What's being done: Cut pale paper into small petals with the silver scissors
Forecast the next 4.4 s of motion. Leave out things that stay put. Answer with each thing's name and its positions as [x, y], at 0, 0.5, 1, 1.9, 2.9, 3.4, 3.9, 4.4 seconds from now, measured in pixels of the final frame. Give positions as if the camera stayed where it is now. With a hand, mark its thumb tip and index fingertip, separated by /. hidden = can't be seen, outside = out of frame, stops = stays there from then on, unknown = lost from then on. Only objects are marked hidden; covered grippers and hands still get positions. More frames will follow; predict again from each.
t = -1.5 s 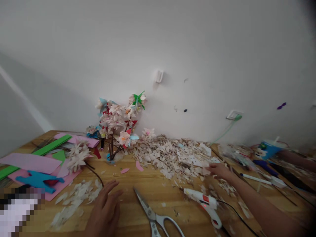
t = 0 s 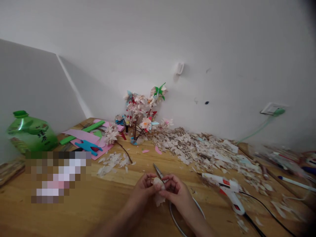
silver scissors: [169, 191] [169, 191] [169, 191] [169, 191] [172, 191] [178, 169] [183, 173] [193, 177]
piece of pale paper: [159, 190] [159, 196] [158, 193] [158, 197] [157, 184] [156, 171] [165, 166] [169, 193]
left hand: [161, 185]/[155, 178] [160, 184]/[155, 181] [161, 187]/[156, 175] [160, 182]/[157, 176] [155, 176]/[151, 169] [158, 168]/[153, 160] [168, 162]/[162, 153] [174, 186]/[174, 175]
right hand: [159, 193]/[163, 181] [158, 199]/[161, 186] [158, 199]/[162, 186] [159, 200]/[166, 189] [188, 217]/[182, 203] [175, 180]/[174, 180] [184, 179]/[174, 189] [178, 189]/[179, 190]

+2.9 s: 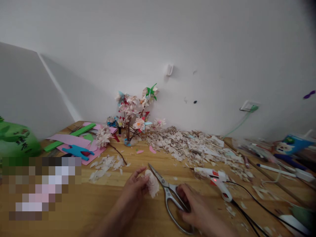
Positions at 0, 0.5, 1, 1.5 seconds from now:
silver scissors: [167, 189] [172, 166] [177, 170] [186, 171]
piece of pale paper: [152, 183] [151, 169] [159, 164] [164, 190]
left hand: [150, 175]/[146, 168] [153, 166]/[148, 160] [162, 159]/[156, 152] [169, 182]/[169, 172]
right hand: [183, 211]/[178, 199] [170, 177]/[169, 177] [178, 175]/[169, 186] [173, 185]/[174, 186]

